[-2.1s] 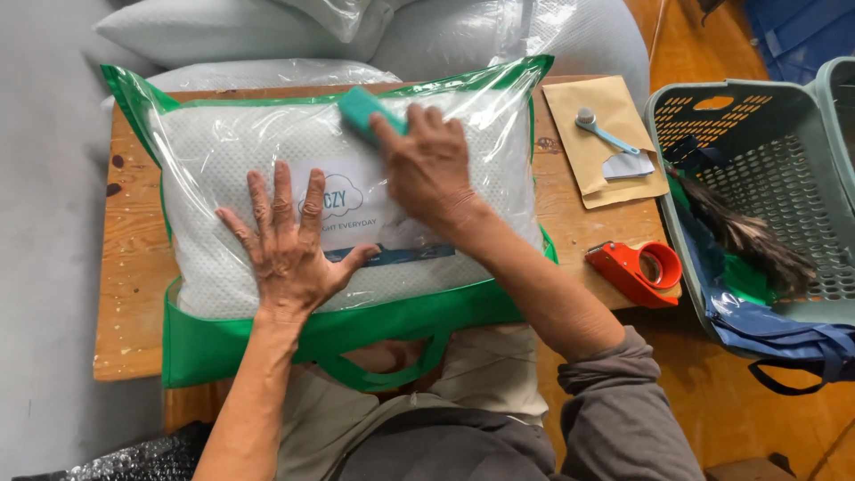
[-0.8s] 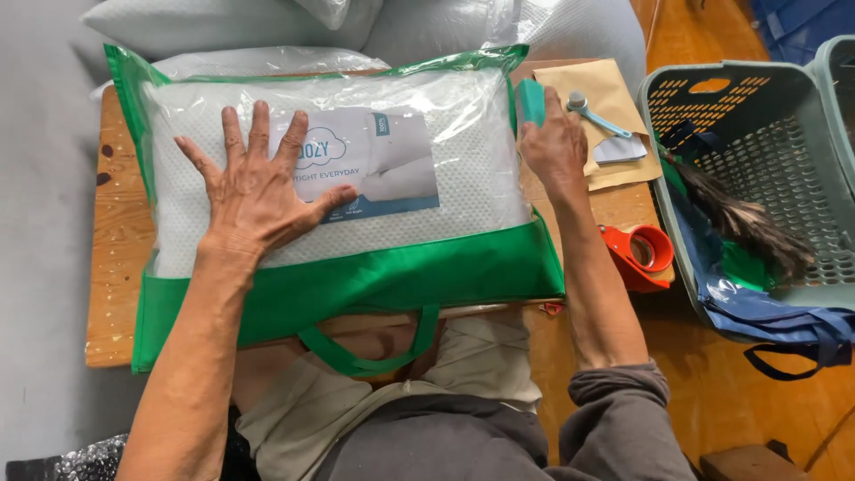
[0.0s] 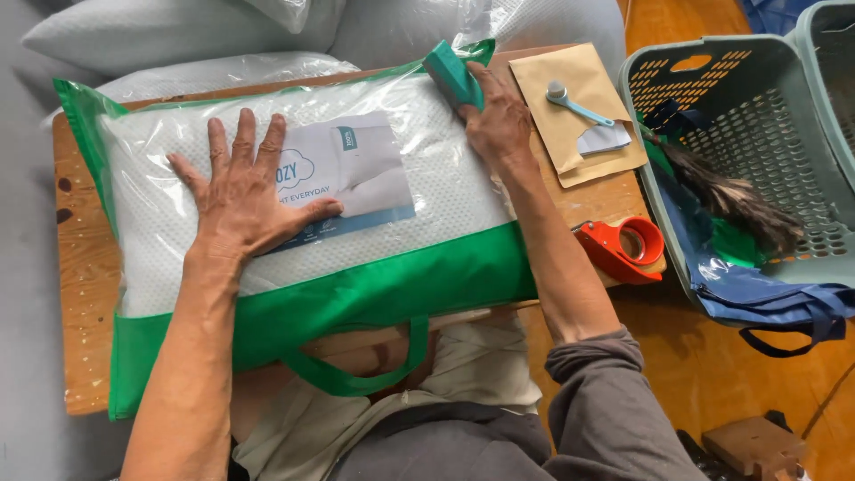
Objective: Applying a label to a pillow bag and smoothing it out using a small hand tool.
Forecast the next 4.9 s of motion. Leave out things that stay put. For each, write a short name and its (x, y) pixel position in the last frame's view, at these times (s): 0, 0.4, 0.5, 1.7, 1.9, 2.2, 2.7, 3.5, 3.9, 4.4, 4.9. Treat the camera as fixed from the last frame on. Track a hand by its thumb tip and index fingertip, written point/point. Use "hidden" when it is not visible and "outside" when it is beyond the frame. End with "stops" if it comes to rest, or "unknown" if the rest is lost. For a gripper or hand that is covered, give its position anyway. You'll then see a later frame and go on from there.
teal scrub brush: (454, 76) (482, 39) (463, 68) (485, 108) (493, 113) (445, 84) (451, 55) (380, 132) (489, 126) (390, 135) (475, 136)
left hand: (337, 204)/(279, 113) (335, 208)/(277, 117) (336, 210)/(278, 117) (336, 212)/(276, 113) (338, 209)/(278, 112) (337, 213)/(277, 113) (337, 214)/(274, 115) (313, 184)/(265, 119) (333, 189)/(267, 111) (345, 252)/(261, 120) (328, 259)/(256, 148)
right hand: (463, 107)/(470, 63) (477, 71)/(486, 39) (477, 89)/(473, 47) (479, 127)/(492, 97) (485, 125)/(500, 106) (434, 119)/(456, 69) (449, 89)/(451, 56) (393, 179)/(383, 131) (483, 144)/(498, 128) (393, 175)/(414, 116) (459, 165)/(471, 124)

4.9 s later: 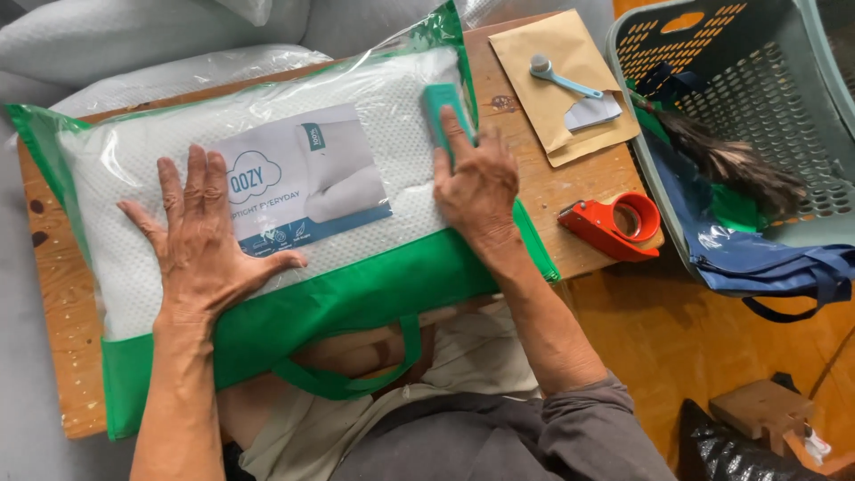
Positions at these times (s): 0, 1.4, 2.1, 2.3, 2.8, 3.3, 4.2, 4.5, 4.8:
teal scrub brush: (448, 122) (477, 164) (285, 234) (422, 172) (505, 167) (293, 259) (497, 178) (483, 135) (418, 156)
pillow in green and clear bag: (283, 208) (280, 216) (279, 212) (276, 215) (281, 216) (277, 218) (289, 220) (279, 184) (272, 187)
left hand: (302, 265)/(211, 156) (294, 254)/(215, 159) (240, 257)/(207, 161) (275, 249)/(210, 160) (286, 250)/(211, 160) (249, 257)/(205, 160) (296, 293)/(202, 209) (284, 243)/(188, 167) (270, 267)/(173, 166)
right hand: (434, 153)/(442, 108) (480, 179)/(484, 160) (313, 263)/(287, 229) (418, 209)/(427, 165) (499, 185)/(514, 159) (323, 288)/(294, 256) (502, 200)/(503, 175) (492, 153)/(496, 131) (422, 196)/(439, 155)

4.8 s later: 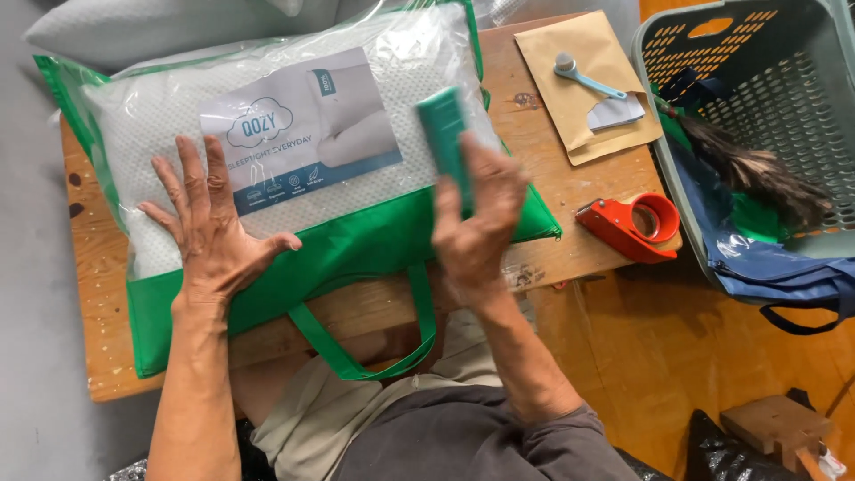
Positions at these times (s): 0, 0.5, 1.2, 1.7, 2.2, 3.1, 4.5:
teal scrub brush: (448, 140) (447, 161) (397, 214) (506, 192) (499, 172) (481, 149) (485, 148)
left hand: (297, 241)/(212, 138) (312, 247)/(223, 151) (337, 274)/(267, 154) (327, 269)/(276, 156) (327, 253)/(280, 159) (372, 231)/(337, 207) (287, 431)/(232, 428)
right hand: (449, 180)/(469, 139) (446, 196)/(448, 159) (408, 243)/(433, 197) (486, 215)/(519, 186) (495, 197)/(507, 153) (481, 175)/(497, 139) (486, 178)/(505, 144)

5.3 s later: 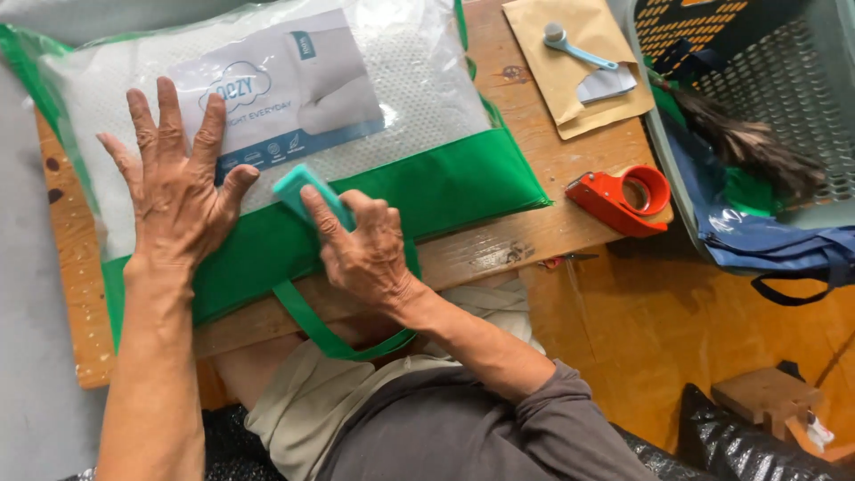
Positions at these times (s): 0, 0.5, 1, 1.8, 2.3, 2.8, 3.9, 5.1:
teal scrub brush: (311, 199) (512, 127) (304, 228) (433, 193) (469, 161) (501, 121) (518, 171) (361, 126)
pillow in green and clear bag: (287, 127) (285, 135) (285, 136) (283, 138) (283, 137) (287, 134) (295, 140) (305, 147)
left hand: (250, 179)/(213, 99) (272, 212)/(222, 114) (284, 244)/(217, 118) (289, 250)/(219, 120) (290, 253)/(218, 119) (294, 256)/(222, 123) (124, 167)/(133, 191) (374, 142)/(328, 97)
right hand: (340, 230)/(322, 189) (517, 151)/(521, 119) (331, 241)/(330, 208) (429, 209)/(453, 179) (460, 185)/(496, 141) (509, 135)/(522, 97) (520, 185)/(525, 168) (409, 68)/(397, 35)

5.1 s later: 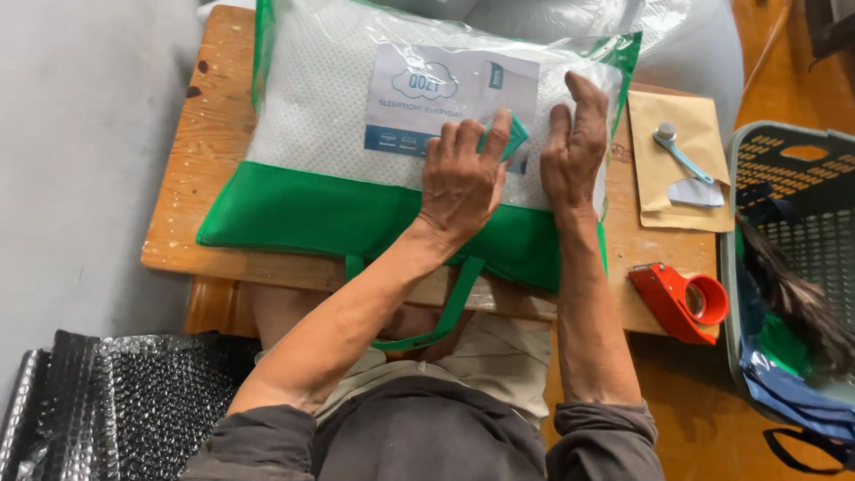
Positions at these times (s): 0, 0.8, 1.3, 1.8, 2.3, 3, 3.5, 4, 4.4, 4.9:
teal scrub brush: (502, 138) (227, 109) (461, 149) (239, 148) (488, 200) (212, 168) (414, 213) (390, 212) (248, 168) (229, 148)
left hand: (499, 156)/(495, 104) (230, 103)/(228, 112) (460, 175)/(459, 135) (245, 148)/(231, 138) (486, 221)/(487, 193) (229, 169)/(204, 155) (423, 231)/(414, 212) (391, 224)/(372, 216) (272, 172)/(244, 162) (227, 151)/(209, 143)
right hand: (563, 107)/(565, 77) (529, 119)/(535, 91) (535, 122)/(539, 93) stops

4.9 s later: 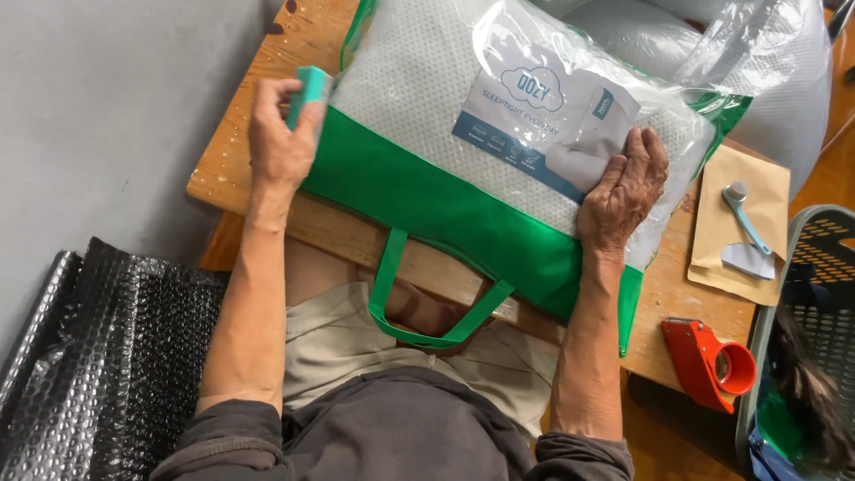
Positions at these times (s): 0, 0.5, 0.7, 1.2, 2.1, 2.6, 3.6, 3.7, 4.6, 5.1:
teal scrub brush: (309, 100) (279, 135) (291, 151) (511, 262) (390, 191) (373, 146) (285, 152) (284, 164) (378, 12) (428, 5)
left hand: (307, 103)/(291, 89) (291, 140)/(266, 129) (309, 155)/(284, 146) (501, 271)/(492, 264) (398, 184)/(366, 194) (383, 149)/(353, 157) (292, 150)/(267, 142) (289, 165)/(264, 156) (388, 24)/(370, 15) (442, 22)/(424, 17)
right hand: (624, 158)/(636, 129) (622, 158)/(635, 128) (622, 159)/(634, 129) (623, 157)/(635, 127) (624, 157)/(638, 128) (624, 159)/(637, 128) (619, 164)/(632, 139) (618, 172)/(630, 146) (610, 170)/(619, 145) (609, 174)/(620, 147)

